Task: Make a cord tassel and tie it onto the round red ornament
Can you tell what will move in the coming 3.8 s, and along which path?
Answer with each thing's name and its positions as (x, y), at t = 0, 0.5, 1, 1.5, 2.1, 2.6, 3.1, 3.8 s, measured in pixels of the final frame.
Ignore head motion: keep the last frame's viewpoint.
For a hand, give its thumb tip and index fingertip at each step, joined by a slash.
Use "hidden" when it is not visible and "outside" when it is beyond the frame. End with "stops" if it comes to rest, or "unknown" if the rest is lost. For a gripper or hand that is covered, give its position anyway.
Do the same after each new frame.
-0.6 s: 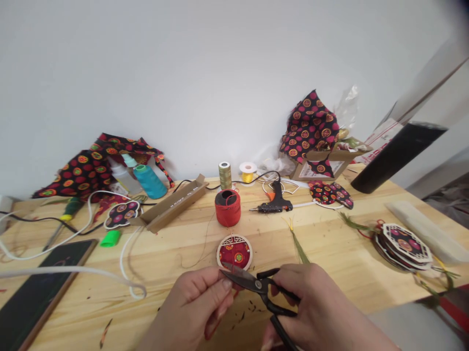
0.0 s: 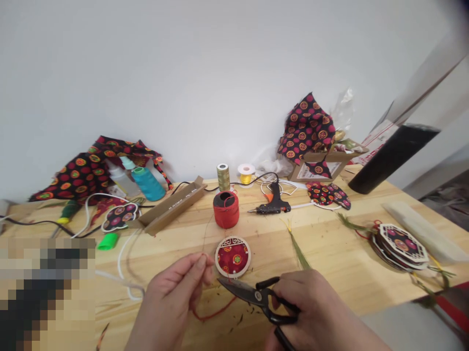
black scissors: (268, 304) (308, 279) (339, 248) (340, 252) stops
red cord bundle: (199, 308) (206, 308) (206, 309) (227, 284) (224, 286) (225, 283) (228, 287) (230, 283)
left hand: (213, 259)/(216, 266) (220, 268)/(226, 280) (222, 261)/(231, 274) (232, 264)/(238, 279) (232, 255)/(235, 278) (231, 255)/(236, 272) (236, 259)/(247, 266) (239, 259)/(249, 274)
right hand: (267, 344)/(292, 333) (299, 289)/(311, 294) (331, 243)/(331, 247) (237, 261)/(234, 268) (232, 267)/(229, 278) (235, 259)/(232, 265) (237, 254)/(234, 260) (237, 253)/(230, 255)

